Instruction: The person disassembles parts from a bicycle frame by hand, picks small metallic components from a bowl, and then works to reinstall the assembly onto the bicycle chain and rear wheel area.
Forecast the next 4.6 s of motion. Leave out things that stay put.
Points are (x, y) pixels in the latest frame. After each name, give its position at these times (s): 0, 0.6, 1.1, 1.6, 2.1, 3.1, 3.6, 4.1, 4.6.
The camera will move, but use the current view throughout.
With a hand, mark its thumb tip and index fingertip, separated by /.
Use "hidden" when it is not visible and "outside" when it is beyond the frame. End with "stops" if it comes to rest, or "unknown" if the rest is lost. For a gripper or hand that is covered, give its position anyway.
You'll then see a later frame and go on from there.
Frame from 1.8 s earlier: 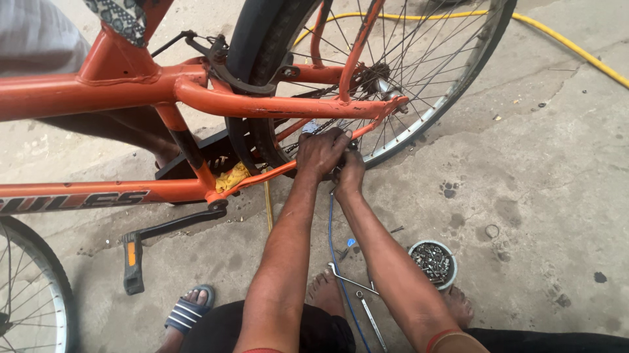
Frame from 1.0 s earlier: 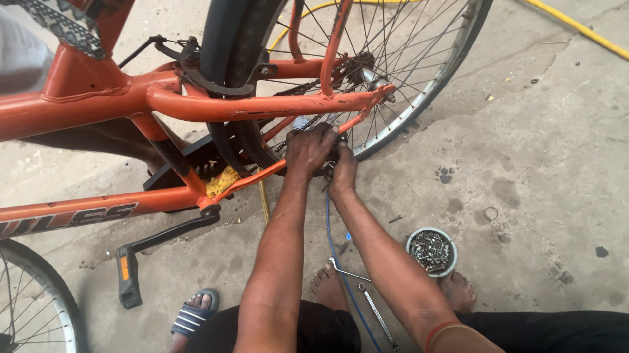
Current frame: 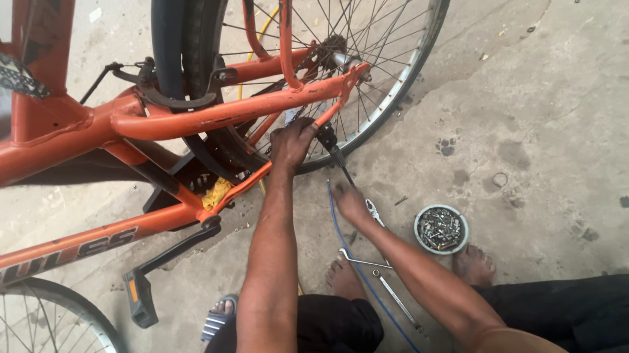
small metal spanner: hidden (323, 142) (321, 144) (335, 143) (347, 141) hidden hidden (337, 142) (319, 146)
left hand: (313, 127)/(311, 124) (309, 123)/(310, 127) (308, 124)/(309, 128) (305, 123)/(307, 127) (307, 128)/(307, 130) (300, 119)/(308, 126) (296, 121)/(307, 124) stops
right hand: (333, 191)/(338, 189) (322, 145)/(323, 145) (320, 144)/(317, 148) (314, 157)/(318, 144) (340, 140)/(346, 136) (324, 142)/(312, 147) (309, 145)/(314, 143) (346, 124)/(346, 123) (316, 150)/(320, 144)

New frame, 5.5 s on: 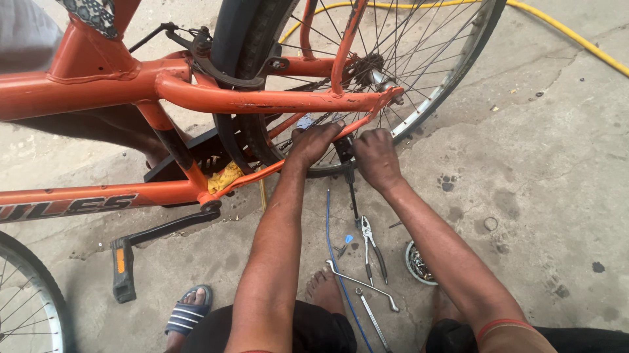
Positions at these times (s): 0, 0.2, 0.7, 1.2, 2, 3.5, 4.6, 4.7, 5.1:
straight silver ring spanner: (374, 320) (374, 320) (374, 320) (374, 320) (374, 320) (367, 332) hidden hidden (352, 149)
left hand: (339, 124)/(339, 128) (339, 123)/(339, 127) (337, 122)/(339, 127) (339, 122)/(338, 123) (356, 126)/(348, 128) (350, 122)/(336, 127) (349, 118)/(342, 125) (350, 118)/(342, 125) (354, 122)/(346, 128)
right hand: (354, 150)/(358, 148) (354, 144)/(361, 140) (350, 150)/(356, 146) (355, 146)/(355, 145) (351, 147)/(348, 150) (359, 320)/(362, 320) (358, 134)/(367, 130) (362, 129)/(373, 124) (350, 153)/(347, 150)

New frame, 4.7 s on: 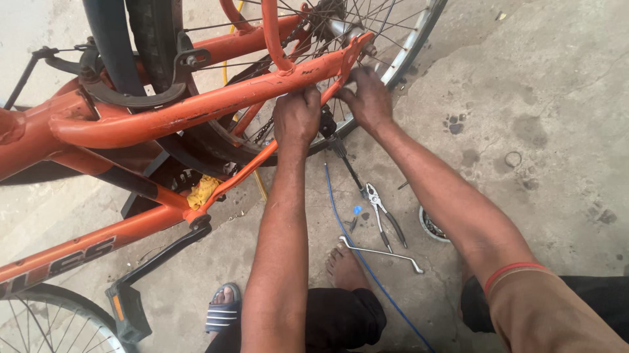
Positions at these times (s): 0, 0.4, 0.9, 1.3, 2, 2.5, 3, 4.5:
straight silver ring spanner: hidden (336, 113) (363, 79) (356, 95) (348, 115) (345, 101) (381, 101) (345, 101)
left hand: (313, 86)/(309, 94) (319, 88)/(315, 97) (320, 88)/(316, 92) (322, 88)/(315, 91) (327, 92)/(321, 100) (326, 90)/(320, 90) (323, 93)/(320, 94) (320, 91)/(315, 99)
right hand: (334, 91)/(346, 80) (335, 118)/(332, 116) (349, 90)/(355, 79) (349, 118)/(350, 115) (343, 101)/(336, 108) (345, 88)/(346, 93) (378, 95)/(374, 94) (344, 107)/(340, 100)

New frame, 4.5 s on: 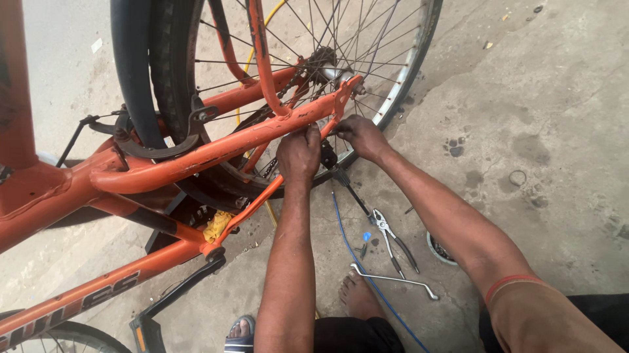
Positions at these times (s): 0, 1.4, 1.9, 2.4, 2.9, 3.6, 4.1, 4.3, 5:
straight silver ring spanner: (339, 132) hidden hidden hidden (363, 132) (339, 154) hidden hidden hidden
left hand: (314, 125)/(311, 132) (313, 122)/(313, 125) (313, 124)/(313, 123) (308, 119)/(312, 128) stops
right hand: (340, 136)/(336, 130) (332, 151)/(329, 148) (332, 147)/(324, 149) (321, 161)/(322, 145) (350, 135)/(360, 123) (333, 160)/(333, 153) (326, 155)/(335, 151) (327, 152)/(336, 148) (331, 150)/(332, 147)

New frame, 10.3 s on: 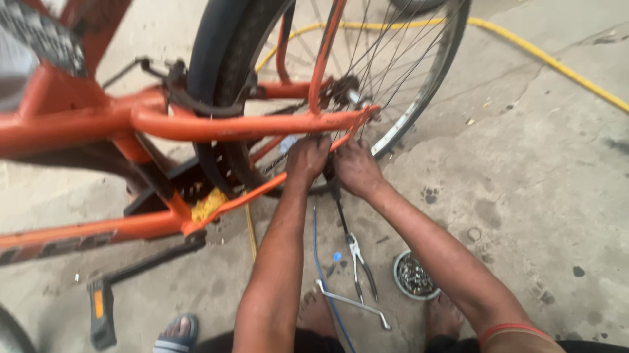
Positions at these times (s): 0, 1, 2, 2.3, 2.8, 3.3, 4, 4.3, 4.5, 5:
straight silver ring spanner: hidden hidden hidden hidden (371, 219) (387, 218) stops
left hand: (326, 138)/(322, 145) (323, 148)/(319, 152) (325, 143)/(328, 141) (326, 146)/(327, 146) (328, 153)/(328, 151) (315, 153)/(312, 162) (322, 154)/(317, 160) (321, 153)/(317, 160) (322, 153)/(316, 156) (308, 169)/(307, 166)
right hand: (338, 166)/(338, 162) (343, 167)/(348, 172) (325, 169)/(320, 169) (328, 176)/(325, 172) (367, 212)/(373, 215) (326, 176)/(320, 176) (326, 177)/(327, 177) (326, 173)/(320, 178) (324, 174)/(319, 178) (324, 181)/(318, 179)

